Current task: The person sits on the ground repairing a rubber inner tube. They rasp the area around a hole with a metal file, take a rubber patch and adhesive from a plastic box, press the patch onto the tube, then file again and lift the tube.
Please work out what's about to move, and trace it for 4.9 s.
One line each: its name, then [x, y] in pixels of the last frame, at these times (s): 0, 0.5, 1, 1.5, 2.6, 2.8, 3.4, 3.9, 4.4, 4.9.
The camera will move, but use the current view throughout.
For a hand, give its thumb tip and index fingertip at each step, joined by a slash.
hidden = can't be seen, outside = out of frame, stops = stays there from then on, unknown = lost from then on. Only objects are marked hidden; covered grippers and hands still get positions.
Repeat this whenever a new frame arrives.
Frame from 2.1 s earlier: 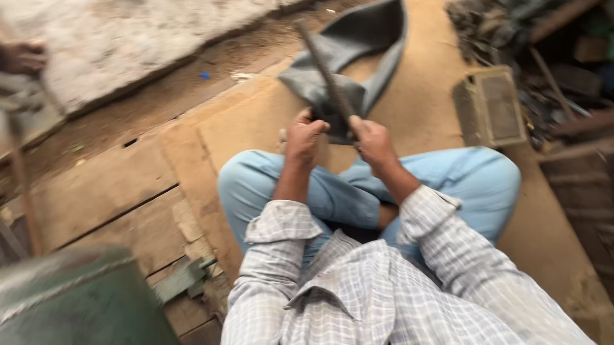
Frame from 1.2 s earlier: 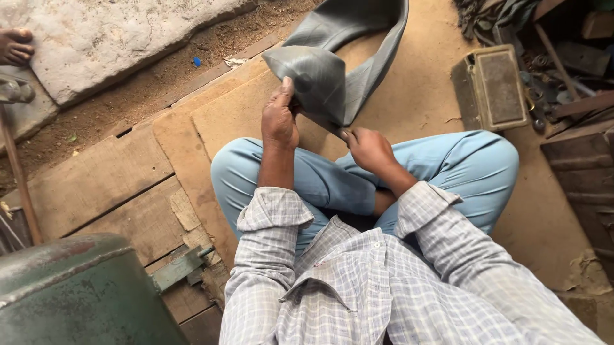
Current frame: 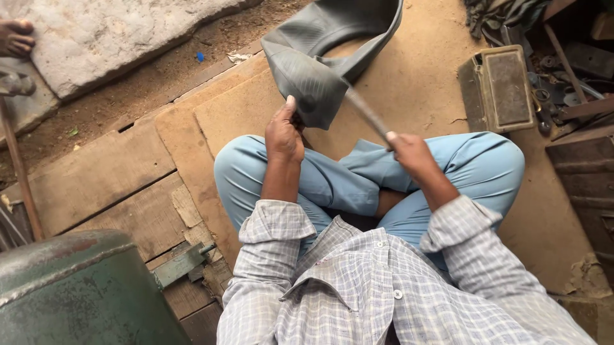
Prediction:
metal file: [368, 115] [328, 113] [345, 135] [346, 111] [339, 66] [341, 119] [342, 114] [343, 123] [342, 114] [339, 67]
left hand: [289, 98]/[298, 98] [318, 120]/[308, 86] [321, 120]/[323, 105] [318, 115]/[316, 100] [320, 113]/[322, 93] stops
right hand: [388, 135]/[388, 152] [356, 147]/[352, 162] [372, 169]/[372, 186] [374, 150]/[375, 168] [363, 119]/[362, 137] [364, 160]/[363, 174] [364, 157]/[363, 174] [368, 159]/[373, 177] [369, 154]/[371, 172] [366, 116]/[368, 137]

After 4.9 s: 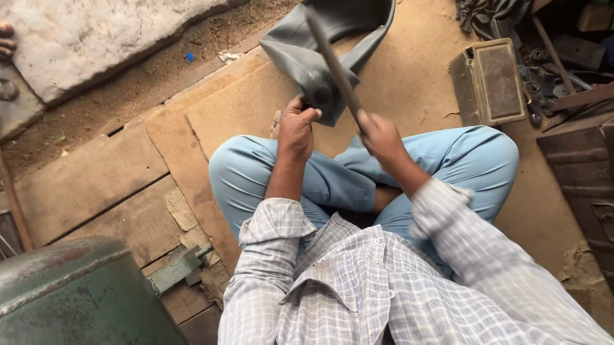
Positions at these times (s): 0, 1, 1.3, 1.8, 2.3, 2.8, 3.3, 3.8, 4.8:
metal file: [334, 65] [356, 51] [357, 54] [355, 58] [349, 60] [343, 60] [340, 60] [345, 53] [361, 58]
left hand: [319, 112]/[319, 92] [300, 92]/[313, 89] [304, 92]/[309, 87] [298, 92]/[309, 85] [296, 91]/[309, 91] [295, 92]/[311, 92] [298, 92]/[314, 91] [298, 91]/[309, 92] [293, 90]/[307, 88]
right hand: [362, 114]/[364, 135] [352, 97]/[356, 95] [350, 94]/[353, 91] [347, 91]/[354, 90] [342, 91]/[346, 90] [337, 90]/[341, 91] [336, 90]/[342, 94] [358, 91]/[356, 92] [373, 92]/[367, 112]

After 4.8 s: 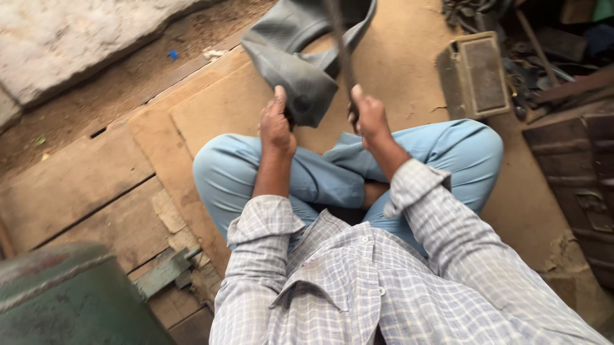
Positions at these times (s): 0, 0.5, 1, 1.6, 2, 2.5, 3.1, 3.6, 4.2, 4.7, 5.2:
grey rubber inner tube: [299, 59] [297, 50] [306, 46] [300, 43] [311, 39] [317, 34] [319, 36] [318, 38] [319, 41] [307, 45] [295, 56]
metal file: [343, 53] [380, 74] stops
plastic box with hinged lid: [473, 77] [473, 77] [484, 72] [474, 67] [489, 73] stops
red and white adhesive tube: hidden hidden hidden hidden [479, 70] [479, 70] [481, 71] [462, 64] stops
right hand: [357, 88]/[352, 108] [374, 88]/[377, 98] [467, 79]/[522, 58] [461, 93]/[493, 52] [553, 58]/[568, 52] [489, 85]/[490, 83] [492, 92]/[491, 92] [489, 88]/[490, 90] [480, 92]/[476, 83] [479, 86]/[489, 80] [403, 68]/[401, 57]

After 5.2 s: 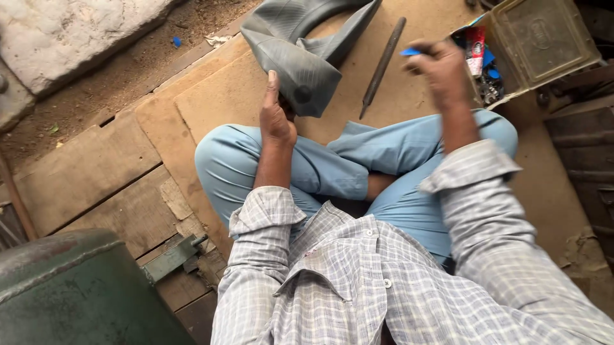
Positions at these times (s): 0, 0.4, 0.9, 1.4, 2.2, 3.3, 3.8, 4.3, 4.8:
small round rubber patch with blue backing: [411, 52] [316, 92] [311, 90] [311, 87] [298, 87] stops
left hand: [270, 75]/[285, 73] [272, 74]/[292, 77] [286, 82]/[291, 89] [305, 89]/[305, 77] [298, 86]/[293, 75] [293, 88]/[276, 77] stops
right hand: [413, 59]/[410, 47] [322, 91]/[322, 89] [318, 86]/[319, 87] [317, 83]/[318, 85] [337, 85]/[337, 83] [317, 112]/[304, 87] [314, 112]/[303, 91] [312, 111]/[310, 105] [310, 111]/[302, 92]

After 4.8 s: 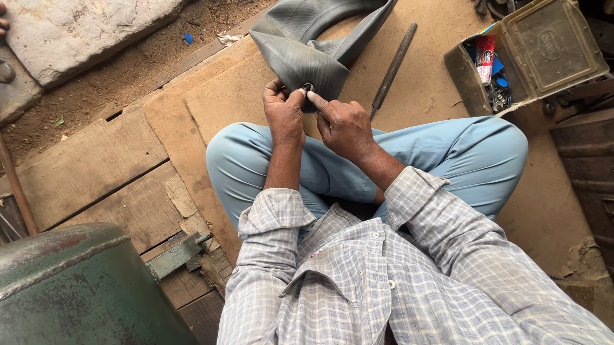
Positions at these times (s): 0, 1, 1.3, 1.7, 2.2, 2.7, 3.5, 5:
left hand: [300, 89]/[285, 79] [299, 90]/[284, 78] [299, 90]/[283, 78] [298, 90]/[283, 78] [299, 89]/[283, 76] [284, 86]/[282, 76] [295, 86]/[265, 72] [271, 82]/[288, 77]
right hand: [318, 112]/[310, 93] [319, 121]/[309, 94] [319, 124]/[308, 94] [318, 124]/[308, 95] [307, 95]/[306, 89] [308, 94]/[308, 85] [326, 99]/[323, 84] [310, 112]/[302, 94]

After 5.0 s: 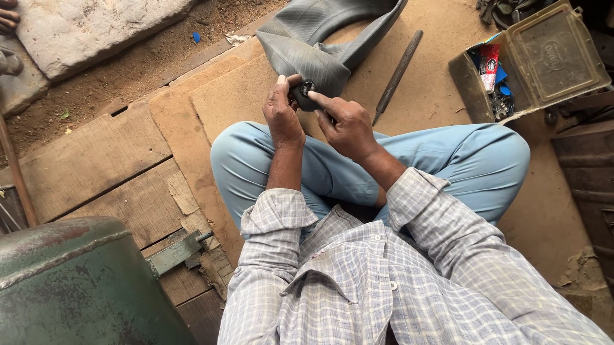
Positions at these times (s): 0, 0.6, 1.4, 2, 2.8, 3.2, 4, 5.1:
left hand: [280, 81]/[298, 77] [286, 82]/[297, 76] [286, 85]/[297, 76] [287, 86]/[298, 76] [289, 86]/[299, 77] [288, 85]/[299, 75] [297, 85]/[288, 73] [302, 87]/[294, 78]
right hand: [319, 112]/[311, 93] [320, 120]/[310, 91] [317, 123]/[311, 92] [351, 123]/[348, 106] [336, 152]/[339, 143] [331, 131]/[327, 124] [320, 116]/[310, 89] [310, 96]/[310, 86]

